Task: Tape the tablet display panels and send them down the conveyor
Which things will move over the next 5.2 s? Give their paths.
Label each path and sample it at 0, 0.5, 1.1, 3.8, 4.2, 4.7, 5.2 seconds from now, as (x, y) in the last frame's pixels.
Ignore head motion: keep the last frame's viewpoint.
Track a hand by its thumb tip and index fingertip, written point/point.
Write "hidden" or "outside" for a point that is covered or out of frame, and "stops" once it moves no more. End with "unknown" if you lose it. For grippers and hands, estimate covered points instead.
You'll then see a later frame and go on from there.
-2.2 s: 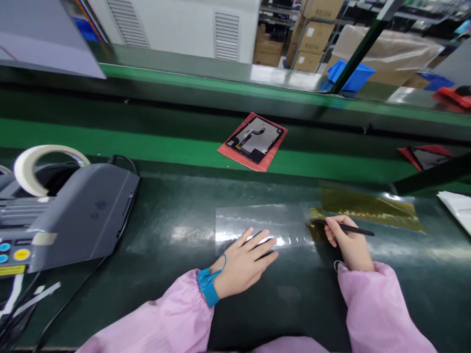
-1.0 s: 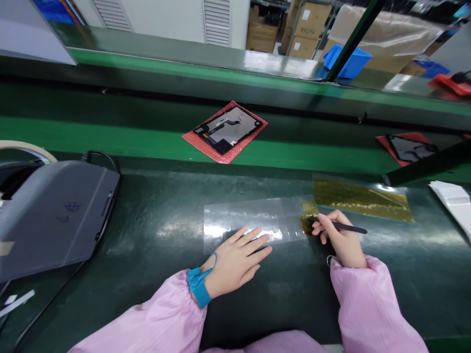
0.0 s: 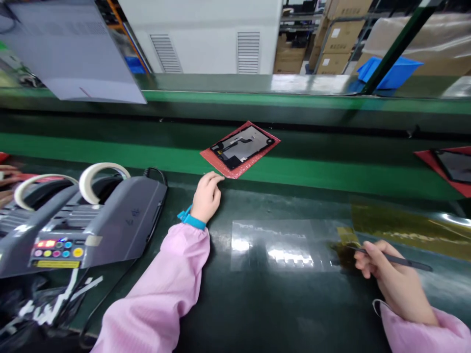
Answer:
black tweezers: (394, 259) (387, 255) (391, 253) (311, 281) (286, 281) (278, 286) (276, 284)
tablet display panel on red bubble wrap: (241, 147) (232, 147) (224, 143) outside hidden hidden hidden
tablet display panel on red bubble wrap: (455, 165) (455, 165) (455, 165) (248, 229) (249, 227) stops
small yellow tape piece: hidden hidden (343, 232) (261, 262) (241, 272) stops
left hand: (216, 188)/(226, 180) (211, 156)/(211, 151) (204, 154)/(198, 146) (219, 232)/(203, 207) (229, 289)/(236, 260) (230, 283)/(237, 261) (231, 283)/(236, 260)
right hand: (363, 244)/(365, 257) (357, 242)/(356, 255) (362, 238)/(358, 250) (286, 265)/(292, 273) (264, 269)/(272, 278) (258, 274)/(266, 285) (257, 274)/(265, 283)

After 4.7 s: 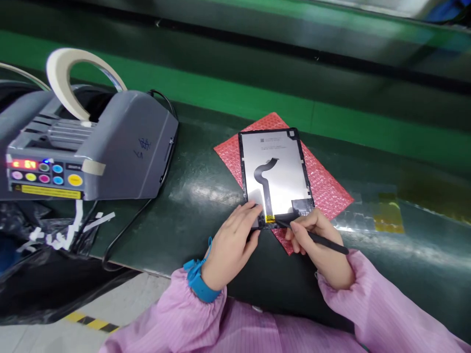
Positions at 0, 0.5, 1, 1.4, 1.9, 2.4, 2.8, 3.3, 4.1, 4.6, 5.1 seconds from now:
black tweezers: (315, 237) (313, 236) (313, 236) (312, 235) (312, 235) (328, 233) (332, 234) (333, 235) (333, 235) (315, 217) (279, 172)
white tape strip: (78, 212) (78, 212) (78, 212) (78, 212) (78, 212) (78, 212) (78, 212) (78, 212) (82, 213) (271, 224) (258, 177)
left hand: (255, 230)/(265, 210) (256, 230)/(264, 209) (255, 230)/(265, 210) (254, 231)/(268, 224) (254, 232)/(270, 223) (257, 230)/(274, 218) (260, 226)/(275, 217) (264, 233)/(267, 218) (91, 223)/(107, 228) (272, 251)/(278, 213) (268, 232)/(271, 210)
right hand: (291, 224)/(299, 235) (289, 224)/(297, 233) (289, 225)/(296, 233) (289, 224)/(296, 232) (288, 224)/(295, 232) (305, 220)/(310, 226) (309, 220)/(312, 225) (311, 221)/(313, 227) (316, 221)/(313, 224) (278, 217)/(305, 216) (251, 182)/(273, 173)

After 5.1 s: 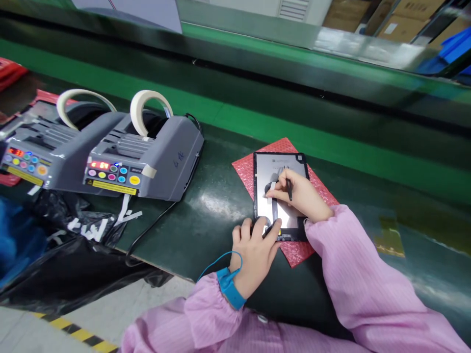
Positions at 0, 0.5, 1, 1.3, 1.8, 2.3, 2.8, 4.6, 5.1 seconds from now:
black tweezers: (289, 187) (286, 184) (286, 182) (286, 176) (323, 172) (329, 189) (346, 171) (394, 116) (427, 228)
tablet display panel on red bubble wrap: (281, 194) (280, 194) (281, 194) (281, 194) (285, 197) (288, 193) (299, 186) (328, 117) (328, 117)
left hand: (276, 242)/(279, 222) (277, 241)/(280, 222) (274, 235)/(274, 216) (273, 233)/(274, 215) (271, 231)/(273, 213) (271, 229)/(276, 208) (263, 216)/(261, 194) (274, 237)/(287, 221) (278, 237)/(287, 222)
right hand: (265, 194)/(284, 188) (263, 190)/(280, 187) (263, 188)/(282, 186) (262, 178)/(284, 176) (300, 173)/(315, 176) (308, 186)/(325, 186) (322, 167)/(339, 170) (371, 112)/(393, 118) (411, 212)/(398, 214)

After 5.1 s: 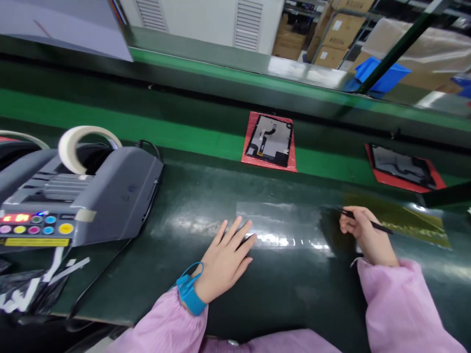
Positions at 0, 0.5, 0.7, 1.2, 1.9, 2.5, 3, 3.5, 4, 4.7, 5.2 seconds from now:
black tweezers: (366, 222) (379, 246) (378, 248) (377, 244) (384, 187) (387, 169) (288, 224) (339, 256) (314, 230) (313, 234) (310, 238)
tablet display panel on red bubble wrap: (402, 167) (402, 167) (402, 167) (402, 167) (402, 167) (371, 149) (275, 199) (264, 205) (273, 194) (272, 192) (276, 194)
small yellow tape piece: hidden (338, 236) (338, 236) (339, 234) (373, 189) (402, 149) (298, 189) (291, 217) (279, 222) (274, 232) (273, 231)
left hand: (250, 256)/(257, 238) (294, 282)/(302, 257) (296, 280)/(304, 254) (297, 281)/(305, 255) (288, 278)/(305, 256) (290, 292)/(314, 276) (265, 218)/(270, 197) (251, 208)/(238, 180) (260, 234)/(262, 197) (259, 236)/(276, 226) (258, 233)/(275, 225)
right hand: (352, 210)/(346, 212) (352, 232)/(360, 242) (351, 233)/(359, 243) (350, 230)/(360, 240) (378, 182)/(377, 178) (376, 171)/(383, 172) (290, 219)/(282, 226) (320, 244)/(299, 233) (296, 227)/(297, 228) (294, 227)/(300, 237) (289, 231)/(294, 240)

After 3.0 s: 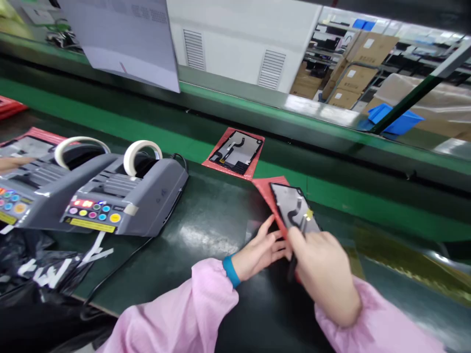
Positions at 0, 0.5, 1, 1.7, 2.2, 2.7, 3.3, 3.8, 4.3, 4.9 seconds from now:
black tweezers: (297, 247) (347, 285) (324, 258) (323, 263) (319, 267) stops
tablet display panel on red bubble wrap: (293, 214) (279, 222) (288, 213) (285, 213) (289, 215) stops
small yellow tape piece: (309, 214) (301, 240) (289, 245) (283, 254) stops
left hand: (276, 237)/(282, 219) (262, 226)/(253, 198) (269, 254)/(275, 217) (267, 255)/(285, 249) (267, 252)/(284, 247) (267, 253)/(284, 248) (266, 253)/(283, 251) (266, 253)/(284, 251) (266, 252)/(283, 250) (268, 259)/(283, 259)
right hand: (300, 242)/(291, 248) (328, 269)/(308, 256) (305, 251)/(306, 254) (303, 252)/(309, 264) (298, 255)/(302, 266) (295, 257)/(299, 265) stops

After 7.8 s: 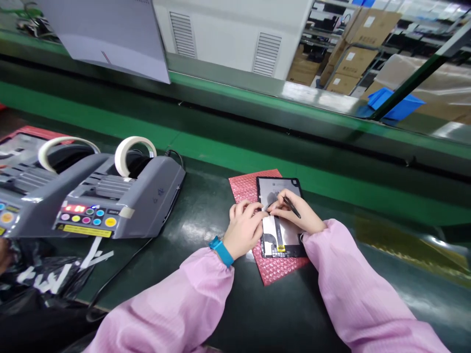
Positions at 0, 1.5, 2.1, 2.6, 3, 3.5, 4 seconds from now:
black tweezers: (291, 206) (309, 199) (313, 189) (294, 186) (294, 181) (315, 170) (340, 140)
tablet display panel on red bubble wrap: (283, 216) (286, 215) (282, 207) (276, 213) (277, 213) (286, 195) (291, 155)
left hand: (259, 223)/(269, 217) (269, 234)/(270, 217) (248, 215)/(252, 191) (248, 214)/(248, 197) (248, 214)/(248, 198) (256, 221)/(256, 200) (270, 251)/(277, 230)
right hand: (272, 211)/(283, 205) (289, 200)/(305, 196) (292, 188)/(306, 188) (280, 188)/(297, 183) (278, 185)/(296, 179) (297, 167)/(312, 167) (325, 131)/(338, 139)

